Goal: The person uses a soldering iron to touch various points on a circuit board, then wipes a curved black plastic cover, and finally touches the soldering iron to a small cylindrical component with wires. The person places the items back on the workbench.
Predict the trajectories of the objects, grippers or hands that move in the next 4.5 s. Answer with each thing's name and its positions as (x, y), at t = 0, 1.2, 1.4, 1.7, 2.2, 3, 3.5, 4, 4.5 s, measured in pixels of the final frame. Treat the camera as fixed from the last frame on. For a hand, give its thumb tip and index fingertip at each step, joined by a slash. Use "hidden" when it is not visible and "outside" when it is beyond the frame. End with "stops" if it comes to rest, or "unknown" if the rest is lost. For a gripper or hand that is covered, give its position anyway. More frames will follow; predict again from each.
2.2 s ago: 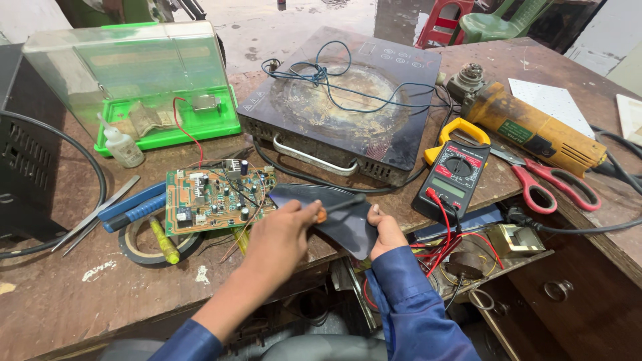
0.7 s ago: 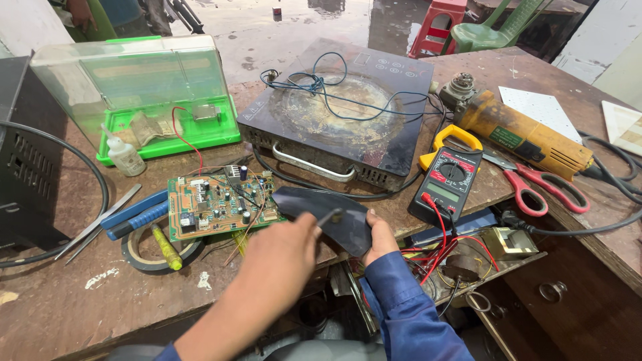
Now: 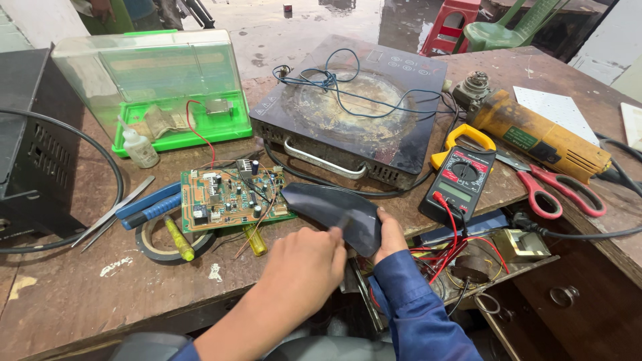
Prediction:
orange-handled toothbrush: (339, 230) (298, 199) (297, 191) (299, 191) (309, 201) (311, 192) (277, 173) (288, 183) (307, 201)
curved black plastic cover: (336, 212) (334, 211) (334, 213) (336, 213) (324, 264) (332, 246) (319, 203) (314, 192) (325, 209)
left hand: (334, 247)/(327, 244) (293, 224)/(281, 203) (284, 216)/(285, 193) (279, 213)/(282, 197) (292, 221)/(286, 219) (286, 217)/(287, 213) (275, 202)/(273, 188) (284, 212)/(286, 195) (295, 221)/(297, 209)
right hand: (381, 209)/(366, 210) (378, 214)/(365, 215) (375, 215)/(360, 215) (375, 215)/(353, 213) (350, 202)/(342, 228) (365, 196)/(349, 217) (381, 199)/(353, 211) (384, 187)/(347, 218) (369, 211)/(357, 208)

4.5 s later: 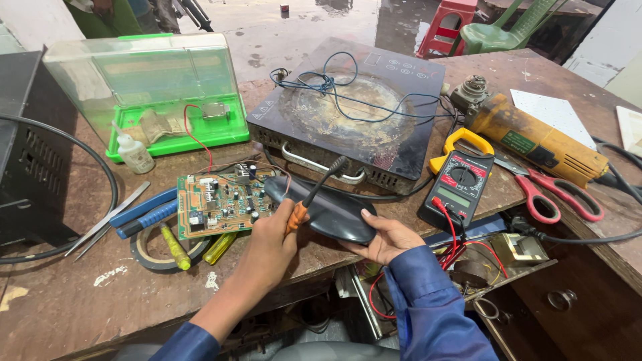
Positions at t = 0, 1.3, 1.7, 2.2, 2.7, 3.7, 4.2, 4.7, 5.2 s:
orange-handled toothbrush: (305, 205) (316, 235) (331, 238) (331, 227) (309, 233) (293, 256) (278, 250) (287, 250) (313, 245)
left hand: (292, 225)/(295, 213) (305, 245)/(302, 247) (318, 249)/(313, 258) (325, 239)/(318, 247) (303, 250)/(290, 257) (282, 271)/(276, 270) (275, 266)/(270, 260) (284, 273)/(280, 240) (305, 282)/(311, 238)
right hand: (366, 214)/(355, 211) (360, 228)/(358, 214) (362, 229)/(361, 212) (361, 224)/(358, 210) (361, 222)/(356, 210) (362, 219)/(355, 213) stops

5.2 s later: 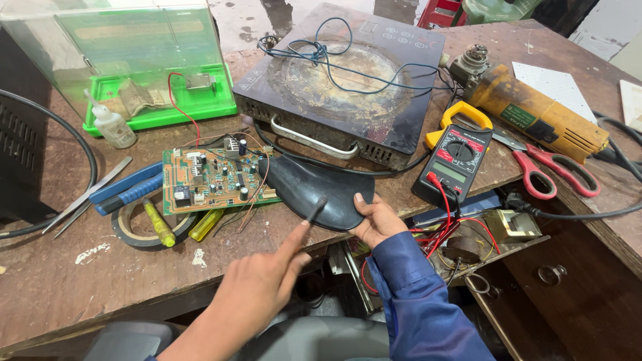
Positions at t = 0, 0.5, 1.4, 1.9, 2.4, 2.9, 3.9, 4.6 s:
orange-handled toothbrush: (306, 223) (299, 211) (282, 202) (264, 192) (301, 213) (263, 192) (280, 200) (293, 203)
left hand: (298, 260)/(304, 216) (290, 247)/(293, 210) (282, 232)/(285, 202) (272, 225)/(272, 197) (290, 236)/(297, 208) (276, 227)/(277, 197) (275, 229)/(278, 200) (284, 229)/(289, 198)

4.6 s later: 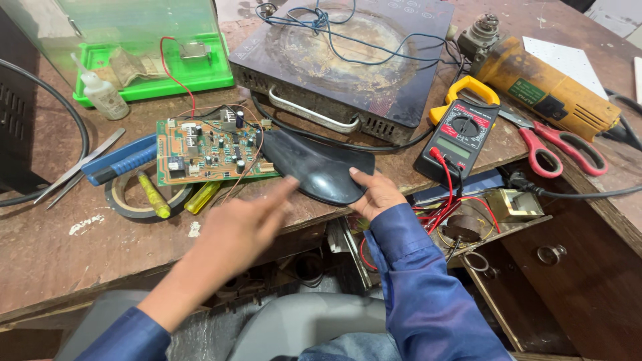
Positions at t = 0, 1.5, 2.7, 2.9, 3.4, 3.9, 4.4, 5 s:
orange-handled toothbrush: (293, 180) (311, 187) (317, 193) (268, 166) (303, 188) (288, 171) (301, 183) (259, 166)
left hand: (283, 206)/(288, 175) (289, 226)/(304, 185) (296, 231)/(309, 190) (267, 207)/(275, 168) (285, 222)/(300, 185) (280, 213)/(295, 175) (281, 214)/(298, 176) (247, 212)/(267, 170)

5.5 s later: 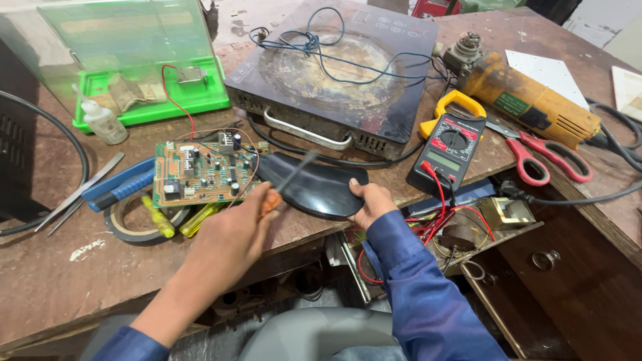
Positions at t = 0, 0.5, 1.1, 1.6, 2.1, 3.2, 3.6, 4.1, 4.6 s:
orange-handled toothbrush: (280, 191) (326, 214) (306, 235) (247, 162) (213, 157) (186, 125) (225, 142) (159, 115) (163, 115)
curved black plastic cover: (314, 188) (312, 189) (311, 187) (259, 167) (235, 173) (217, 149) (244, 157) (207, 149) (210, 152)
small round motor with wires: (455, 236) (455, 236) (455, 236) (455, 236) (452, 242) (417, 192) (319, 185) (312, 186) (311, 184)
left hand: (272, 220)/(266, 188) (293, 218)/(310, 188) (283, 213)/(304, 186) (213, 163)/(224, 139) (188, 176)/(190, 153) (170, 146)/(168, 139) (201, 158)/(202, 138) (161, 137)/(151, 136) (158, 140)/(147, 138)
right hand: (354, 181)/(350, 182) (350, 185)/(345, 185) (363, 191)/(348, 189) (449, 241)/(440, 255) (442, 249)/(460, 229) (427, 174)/(421, 177) (325, 176)/(329, 171) (307, 210)/(322, 171) (307, 206)/(323, 169)

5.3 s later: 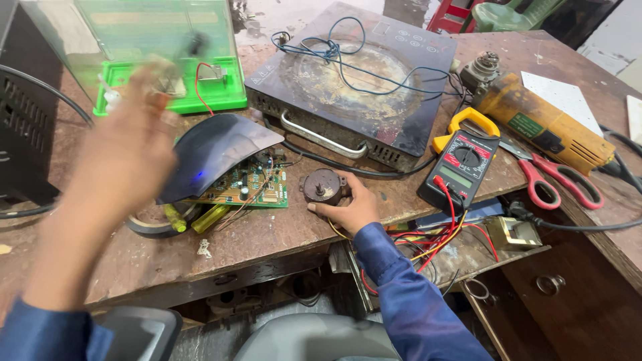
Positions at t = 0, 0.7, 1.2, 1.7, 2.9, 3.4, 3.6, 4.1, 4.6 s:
orange-handled toothbrush: (164, 92) (295, 205) (302, 217) (314, 222) (320, 192) (318, 195) (317, 195) (320, 196) (321, 207)
left hand: (176, 120)/(164, 70) (288, 230)/(292, 203) (296, 246)/(295, 213) (310, 272)/(304, 225) (314, 226)/(312, 191) (312, 239)/(312, 197) (308, 232)/(310, 190) (309, 241)/(310, 191) (312, 254)/(313, 203)
right hand: (312, 206)/(332, 175) (309, 205)/(330, 186) (317, 207)/(331, 190) (317, 199)/(333, 189) (324, 199)/(333, 191) (321, 199)/(333, 192) (323, 198)/(334, 194) (323, 199)/(336, 193) (324, 200)/(340, 192)

